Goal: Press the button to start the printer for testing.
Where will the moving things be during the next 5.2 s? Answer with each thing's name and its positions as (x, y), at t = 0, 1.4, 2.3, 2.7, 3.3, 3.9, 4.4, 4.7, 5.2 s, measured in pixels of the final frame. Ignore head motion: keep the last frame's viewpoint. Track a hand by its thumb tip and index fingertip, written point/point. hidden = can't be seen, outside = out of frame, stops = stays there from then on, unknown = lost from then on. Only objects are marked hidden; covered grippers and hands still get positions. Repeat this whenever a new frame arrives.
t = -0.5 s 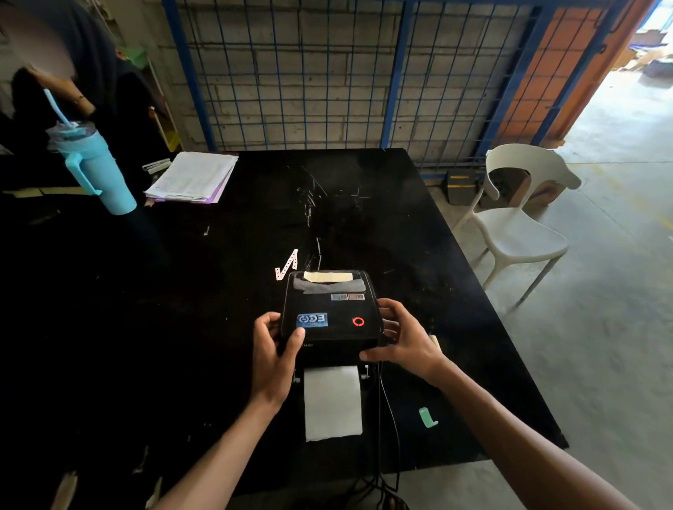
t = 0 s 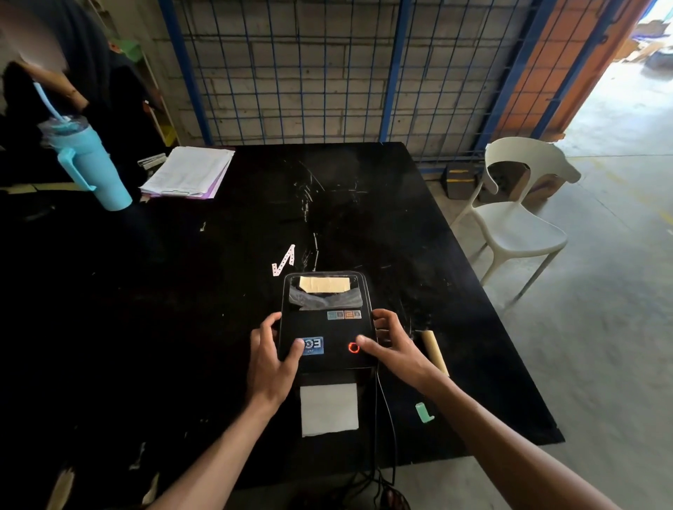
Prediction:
right hand: (355, 343)/(370, 312) (360, 320)/(366, 304) stops

